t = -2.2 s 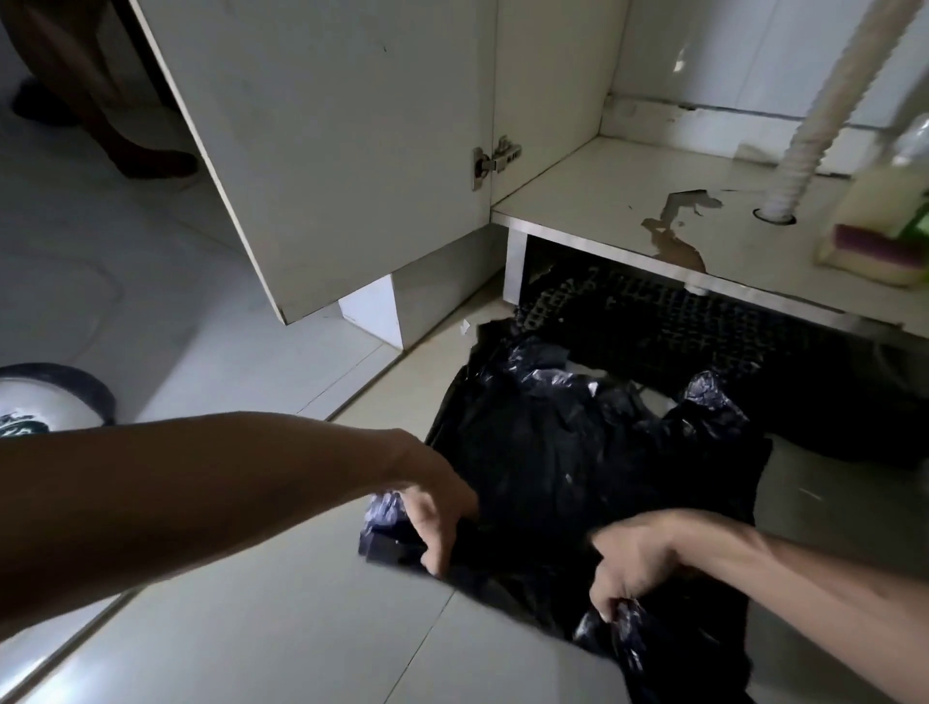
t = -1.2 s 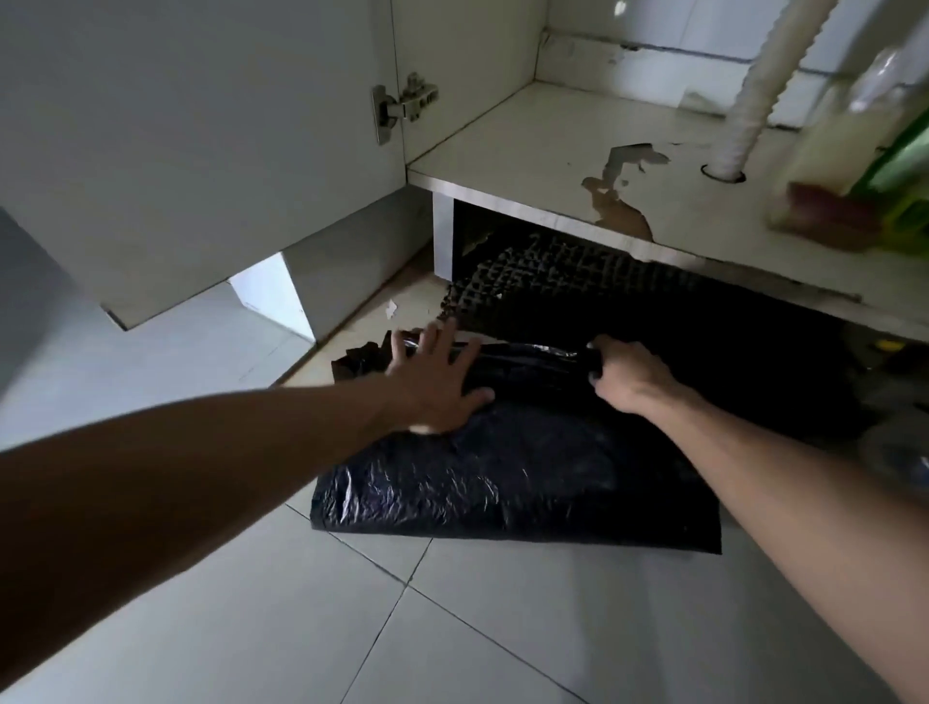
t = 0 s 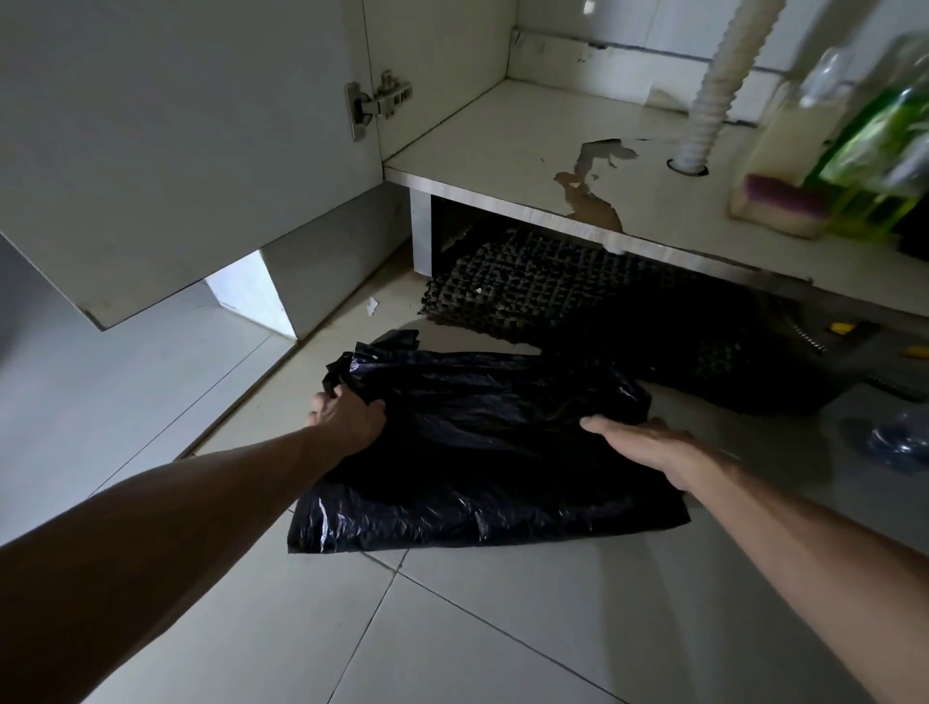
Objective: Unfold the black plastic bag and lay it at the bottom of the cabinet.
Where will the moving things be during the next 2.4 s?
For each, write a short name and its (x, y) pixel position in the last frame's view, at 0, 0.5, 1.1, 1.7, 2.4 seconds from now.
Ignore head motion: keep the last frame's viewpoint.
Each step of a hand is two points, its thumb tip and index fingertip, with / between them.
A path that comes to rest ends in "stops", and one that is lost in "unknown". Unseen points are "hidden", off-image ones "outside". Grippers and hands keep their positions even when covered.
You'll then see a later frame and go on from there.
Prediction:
black plastic bag: (486, 450) (561, 439) (486, 500) (484, 485) (523, 444)
left hand: (379, 402)/(336, 392) (512, 471)/(521, 399) (384, 341)/(397, 383) (429, 394)/(375, 405) (503, 397)/(429, 388)
right hand: (574, 412)/(603, 423) (643, 405)/(663, 389) (438, 490)/(464, 447) (522, 486)/(578, 474) (585, 424)/(646, 454)

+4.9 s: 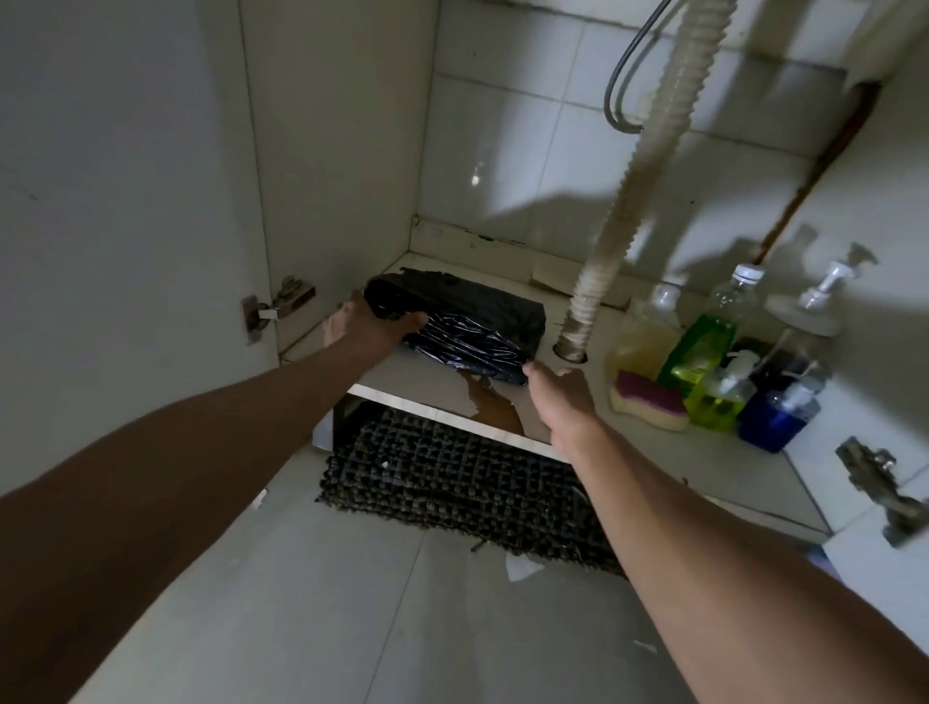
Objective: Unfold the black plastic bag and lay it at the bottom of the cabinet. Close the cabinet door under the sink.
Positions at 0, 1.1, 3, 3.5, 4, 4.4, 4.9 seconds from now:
black plastic bag: (460, 322) (491, 360) (491, 360) (491, 360) (491, 360) (491, 360) hidden
light wood cabinet door: (116, 240) outside outside (439, 15) stops
light wood cabinet door: (893, 566) (893, 566) (893, 566) (893, 566) outside (852, 513) (778, 491)
right hand: (528, 361)/(538, 376) outside outside outside unknown

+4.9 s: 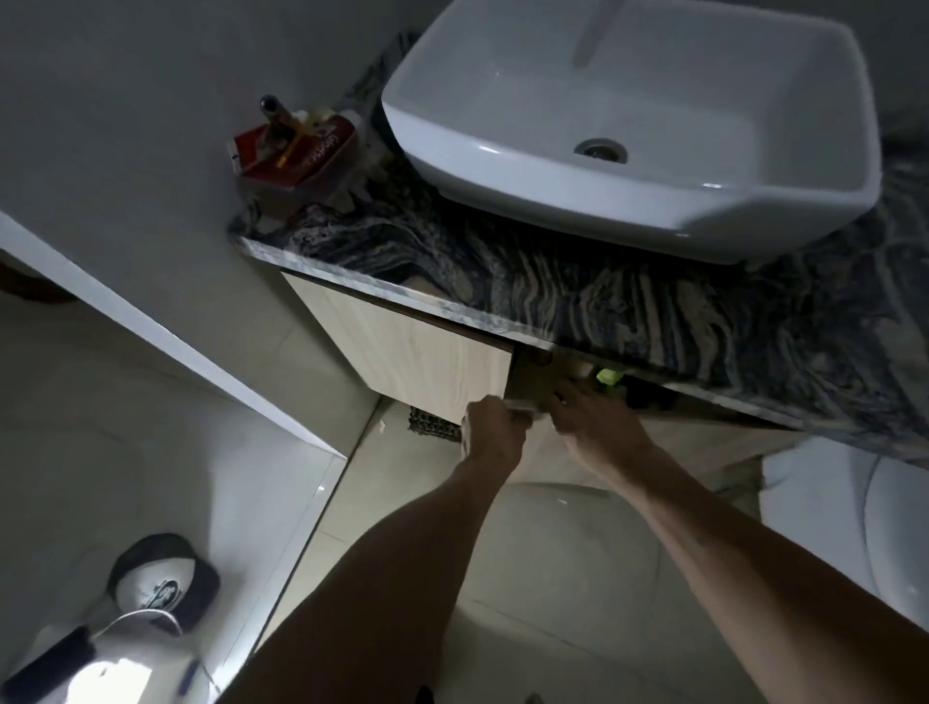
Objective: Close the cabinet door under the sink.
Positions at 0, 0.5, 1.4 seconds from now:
light wood cabinet door: (639, 447) (641, 421) (618, 432)
left hand: (520, 422)/(518, 420) (499, 368)/(503, 370) (515, 375)/(519, 361)
right hand: (575, 425)/(563, 412) (557, 414)/(550, 399) (624, 426)/(614, 410)

